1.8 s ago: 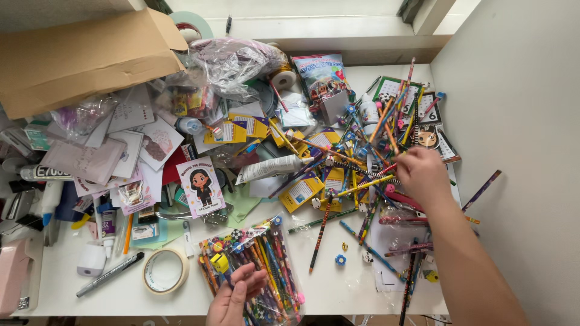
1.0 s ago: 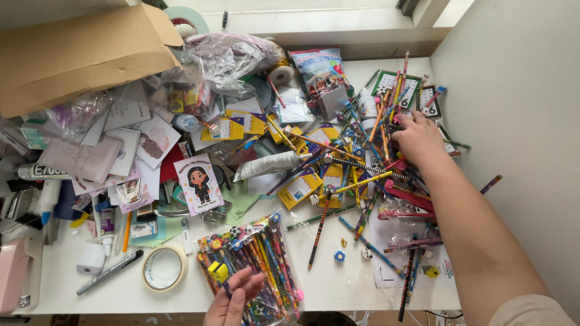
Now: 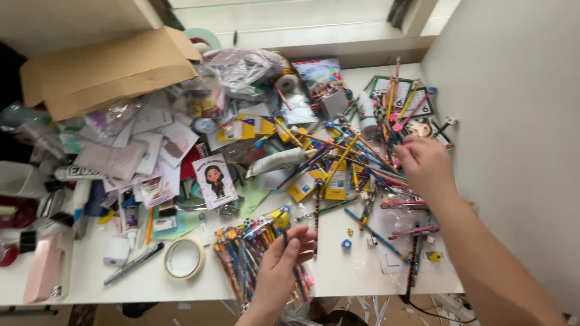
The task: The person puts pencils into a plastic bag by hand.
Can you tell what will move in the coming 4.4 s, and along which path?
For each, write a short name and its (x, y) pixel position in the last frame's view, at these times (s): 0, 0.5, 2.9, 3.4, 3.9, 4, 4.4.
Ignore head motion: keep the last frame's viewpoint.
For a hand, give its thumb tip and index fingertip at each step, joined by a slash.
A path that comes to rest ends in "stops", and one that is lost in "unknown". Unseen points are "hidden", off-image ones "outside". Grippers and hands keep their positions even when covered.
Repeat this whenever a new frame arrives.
bunch of pencils with a yellow eraser topper: (285, 234) (293, 239) (123, 243) (131, 227) (140, 210) (140, 208) (173, 174)
crumpled clear plastic bag with pink contents: (243, 71) (243, 71) outside (34, 29) stops
brown cardboard box lid: (111, 71) (111, 71) (111, 71) (95, 72) (84, 57) stops
orange pencil with white topper: hidden hidden hidden hidden (223, 125) (217, 125) (198, 184)
left hand: (297, 245)/(308, 234) (302, 248)/(311, 242) (133, 255)/(142, 245) unknown
right hand: (400, 153)/(400, 159) (302, 240)/(297, 233) outside (128, 85)/(124, 49) (234, 138)/(234, 132) (232, 139)/(231, 135) (218, 163)/(218, 165)

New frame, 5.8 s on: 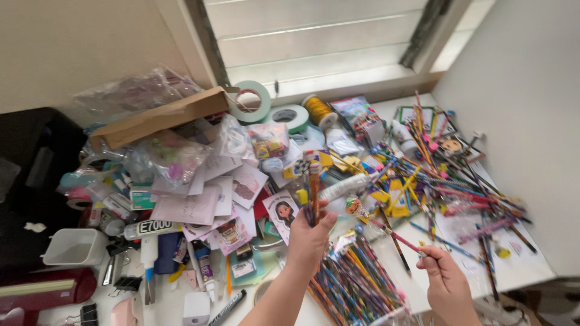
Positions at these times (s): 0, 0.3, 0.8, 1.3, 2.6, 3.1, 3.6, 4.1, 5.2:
bunch of pencils with a yellow eraser topper: (312, 199) (368, 215) (454, 232) (486, 239) (503, 269) (470, 270) (485, 263) (525, 289) (510, 285)
pink patterned pencil: (401, 239) (417, 276) (478, 314) outside (548, 325) outside (565, 314) (557, 319) (543, 312)
orange pencil with white topper: (315, 195) (374, 213) (461, 233) (494, 242) (510, 265) (475, 267) (492, 261) (531, 289) (516, 285)
small orange and green eraser topper: (354, 207) (378, 227) hidden hidden (526, 289) (502, 288) (507, 289) (534, 318) (524, 310)
left hand: (334, 218)/(329, 211) (386, 238)/(382, 236) (468, 263)/(439, 263) (502, 275)/(487, 272) (534, 292)/(525, 292) (501, 285)/(499, 295) (513, 284)/(501, 288) (538, 314)/(535, 316) (516, 313)/(510, 305)
right hand: (431, 264)/(422, 255) (445, 303)/(433, 291) (488, 289)/(471, 273) (506, 306)/(503, 313) (531, 299)/(527, 296) (571, 270)/(569, 274) (541, 310)/(536, 303) (533, 318)/(535, 313) (519, 317)/(516, 309)

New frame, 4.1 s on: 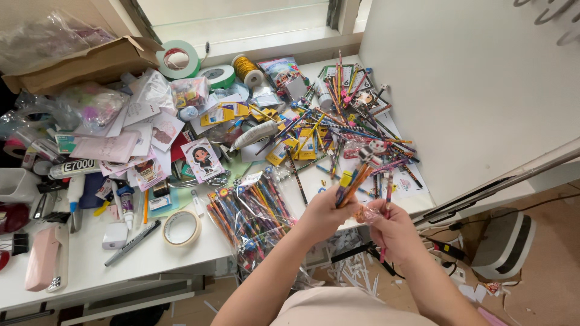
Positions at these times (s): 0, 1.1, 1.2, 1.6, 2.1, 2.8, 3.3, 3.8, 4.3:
bunch of pencils with a yellow eraser topper: (350, 188) (356, 194) (362, 197) (338, 179) (341, 158) (319, 186) (298, 256) (280, 245) (286, 250)
pink patterned pencil: (386, 217) (384, 217) (387, 214) (412, 214) (410, 208) (358, 231) (333, 305) outside (309, 314)
orange pencil with white topper: (354, 187) (361, 195) (366, 195) (341, 174) (344, 156) (323, 184) (300, 259) (283, 248) (289, 254)
small orange and green eraser topper: (362, 215) (366, 215) (369, 214) (385, 205) (381, 196) (341, 207) (316, 275) (349, 292) hidden
left hand: (357, 207)/(355, 209) (358, 216)/(354, 211) (363, 219)/(358, 214) (356, 192)/(348, 197) (364, 177)/(352, 178) (334, 212)/(332, 206) (298, 288)/(301, 276) (280, 272)/(270, 265) (279, 281)/(269, 271)
right hand: (368, 218)/(369, 214) (363, 221)/(363, 216) (369, 220)/(368, 213) (386, 213)/(386, 208) (389, 207)/(388, 203) (356, 243)/(353, 220) (331, 320)/(323, 296) outside outside

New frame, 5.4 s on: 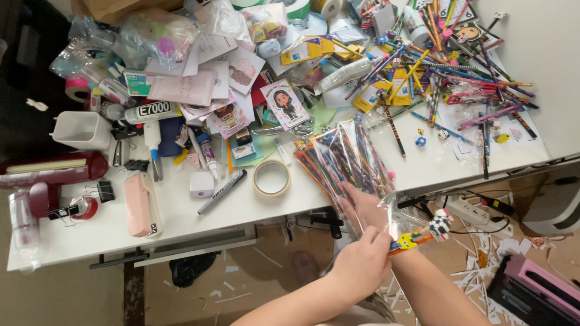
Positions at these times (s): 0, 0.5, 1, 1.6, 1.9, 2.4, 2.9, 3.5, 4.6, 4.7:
bunch of pencils with a yellow eraser topper: (408, 242) (408, 241) (371, 226) (406, 270) (400, 269) (405, 240) (417, 249) stops
blue pencil with soccer ball topper: hidden hidden (375, 211) (397, 263) (395, 264) (421, 238) (435, 246) stops
orange pencil with white topper: (410, 246) (409, 246) (375, 231) (417, 280) (413, 280) (442, 288) (369, 195) hidden hidden hidden
left hand: (385, 264)/(385, 250) (386, 262)/(386, 249) (370, 255)/(368, 248) (373, 268)/(382, 260) (370, 262)/(376, 262) (384, 256)/(388, 246) (391, 259)/(403, 248) (395, 257)/(401, 246) (395, 261)/(402, 251) (394, 260)/(400, 252)
right hand: (341, 202)/(342, 192) (354, 200)/(353, 195) (379, 250)/(375, 237) (468, 308)/(479, 286) (455, 304)/(463, 290) outside (396, 227)/(398, 213) (362, 214)/(365, 198) (363, 200)/(365, 203) (361, 194)/(365, 195)

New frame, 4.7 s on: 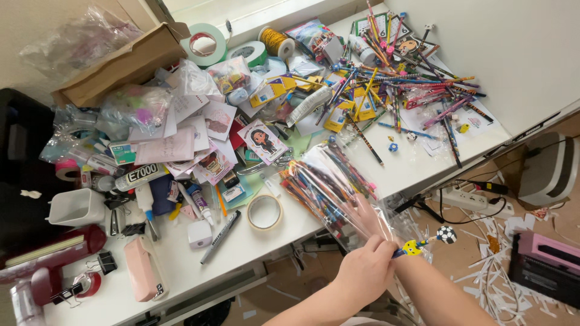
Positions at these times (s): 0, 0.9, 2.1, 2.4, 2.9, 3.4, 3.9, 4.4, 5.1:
bunch of pencils with a yellow eraser topper: (408, 249) (409, 254) (405, 243) (411, 250) (405, 258) (409, 262) (409, 257) (415, 261) (383, 219)
blue pencil with soccer ball topper: (426, 242) (424, 248) (460, 296) (404, 262) (354, 200) (357, 191) hidden hidden hidden
left hand: (391, 265)/(394, 255) (385, 260)/(388, 263) (389, 253)/(397, 250) (393, 259)/(399, 258) (382, 266)/(390, 268) (387, 268)/(398, 267) (389, 268)/(397, 264) (398, 267)/(400, 269) (399, 274)/(408, 264)
right hand: (349, 209)/(353, 209) (451, 259)/(448, 254) outside (414, 281)/(420, 278) (379, 202)/(372, 202) (383, 204)/(382, 202) (384, 199)/(381, 194) (423, 270)/(421, 256) (395, 239)/(400, 230)

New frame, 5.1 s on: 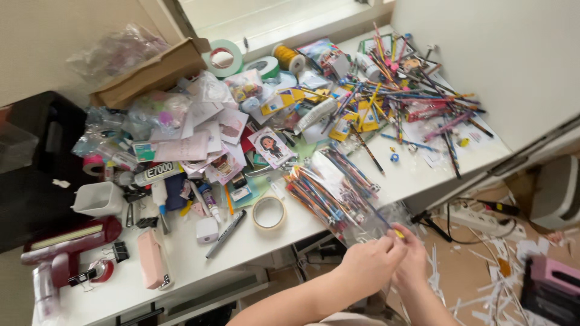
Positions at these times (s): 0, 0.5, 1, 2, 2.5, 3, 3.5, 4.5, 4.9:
clear plastic bag of colorful pencils: (335, 195) (336, 192) (334, 181) stops
bunch of pencils with a yellow eraser topper: (381, 219) (355, 176) hidden hidden hidden hidden hidden hidden hidden
dark patterned pencil: (453, 157) (453, 157) (453, 157) (453, 157) (453, 157) (453, 157) (455, 151) (481, 160) (444, 154)
left hand: (390, 265)/(398, 254) (387, 262)/(395, 259) (354, 210)/(358, 206) (363, 203)/(358, 182) (368, 210)/(362, 184) (397, 209)/(395, 187) (431, 183)/(430, 172) (409, 156)/(415, 149) (425, 131)/(433, 132)
right hand: (391, 238)/(397, 231) (371, 204)/(376, 194) (363, 223)/(360, 225) (359, 206)/(362, 202) (361, 209)/(359, 199) (473, 178)/(466, 179) (460, 145)/(461, 151) (498, 170)/(490, 164) (467, 174)/(456, 162)

